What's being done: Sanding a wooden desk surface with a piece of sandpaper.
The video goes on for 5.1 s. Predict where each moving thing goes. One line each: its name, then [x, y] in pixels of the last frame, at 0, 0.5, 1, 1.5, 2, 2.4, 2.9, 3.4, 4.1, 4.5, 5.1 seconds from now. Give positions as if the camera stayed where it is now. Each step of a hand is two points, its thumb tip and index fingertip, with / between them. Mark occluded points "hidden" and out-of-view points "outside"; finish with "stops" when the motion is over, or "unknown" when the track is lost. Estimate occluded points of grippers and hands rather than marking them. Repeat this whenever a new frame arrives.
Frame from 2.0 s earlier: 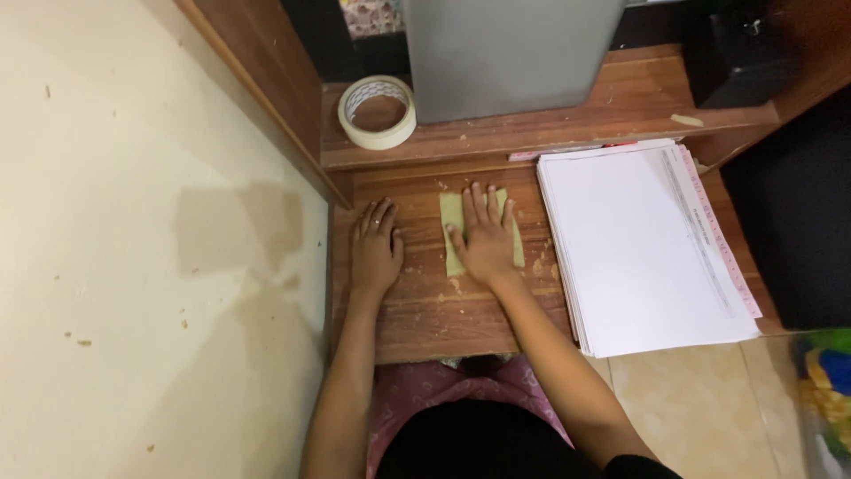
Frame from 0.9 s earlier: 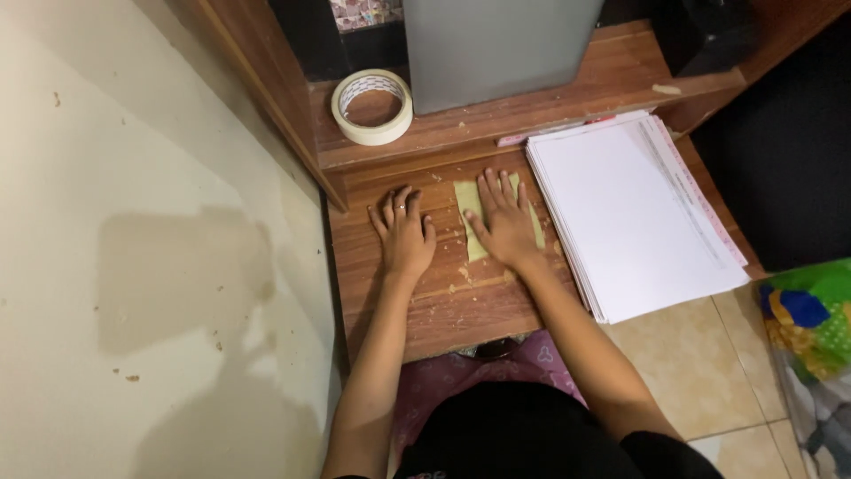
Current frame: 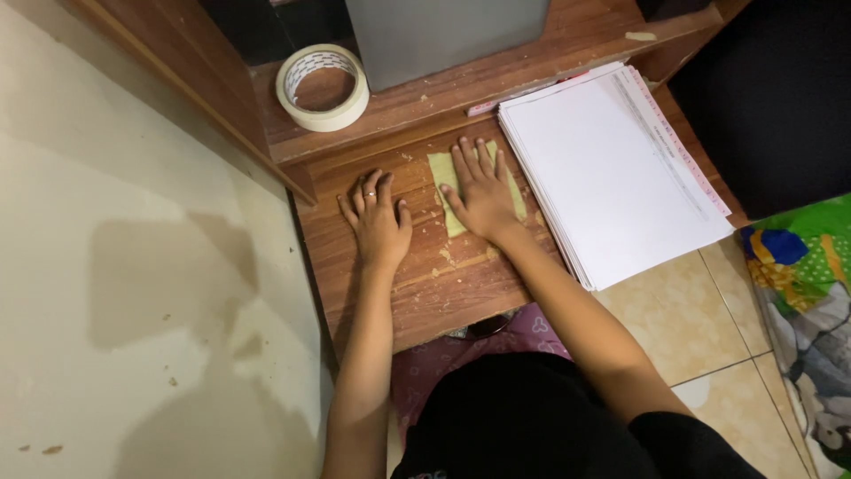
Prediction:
yellow-green sandpaper sheet: [476, 189] [487, 212] [444, 205] [467, 200] [429, 216] [423, 217] [401, 218] [389, 215] [414, 179] [375, 193] [398, 179]
left hand: [402, 204]/[388, 175] [406, 207]/[390, 177] [403, 210]/[389, 179] [402, 208]/[387, 178] [407, 203]/[404, 179] [459, 219]/[436, 179] [430, 218]/[404, 179] [422, 216]/[394, 175] [445, 184]/[423, 142] [404, 191]/[371, 158] [430, 182]/[406, 143]
right hand: [444, 184]/[458, 144] [456, 214]/[466, 169] [406, 209]/[413, 165] [442, 192]/[447, 155] [408, 205]/[397, 168] [479, 180]/[464, 148] [478, 189]/[467, 156] [481, 184]/[466, 158] [496, 182]/[472, 160] stops

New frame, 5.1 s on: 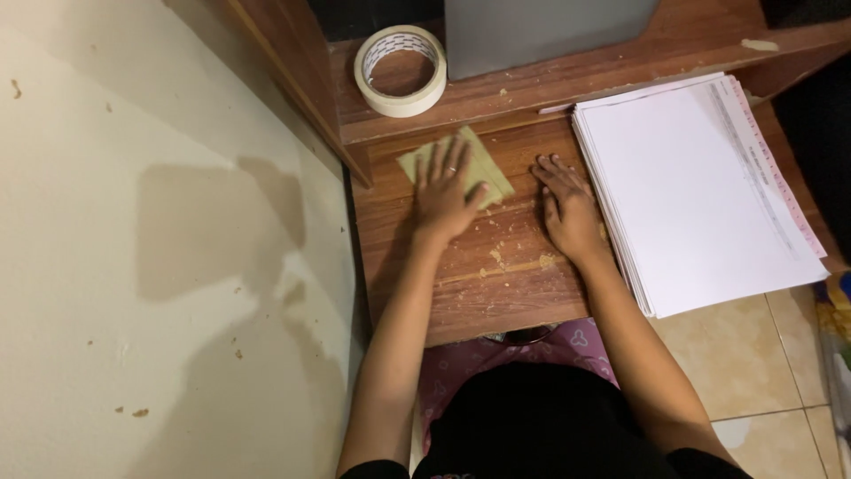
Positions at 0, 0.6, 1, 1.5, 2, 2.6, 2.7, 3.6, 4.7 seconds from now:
yellow-green sandpaper sheet: [455, 177] [459, 193] [503, 216] [488, 187] [538, 165] [534, 159] [532, 155] [528, 201] [506, 200]
left hand: [488, 183]/[467, 140] [491, 199]/[465, 158] [513, 205]/[508, 168] [447, 186]/[438, 155] [458, 187]/[437, 154] [457, 189]/[437, 155] [456, 188]/[436, 156] [455, 189]/[434, 156] [453, 183]/[439, 159]
right hand: [553, 193]/[534, 167] [550, 190]/[534, 168] [548, 183]/[539, 161] [468, 189]/[469, 154] [521, 162]/[533, 126] [515, 156]/[526, 117] [512, 153]/[524, 114] [505, 203]/[513, 160] [479, 207]/[490, 161]

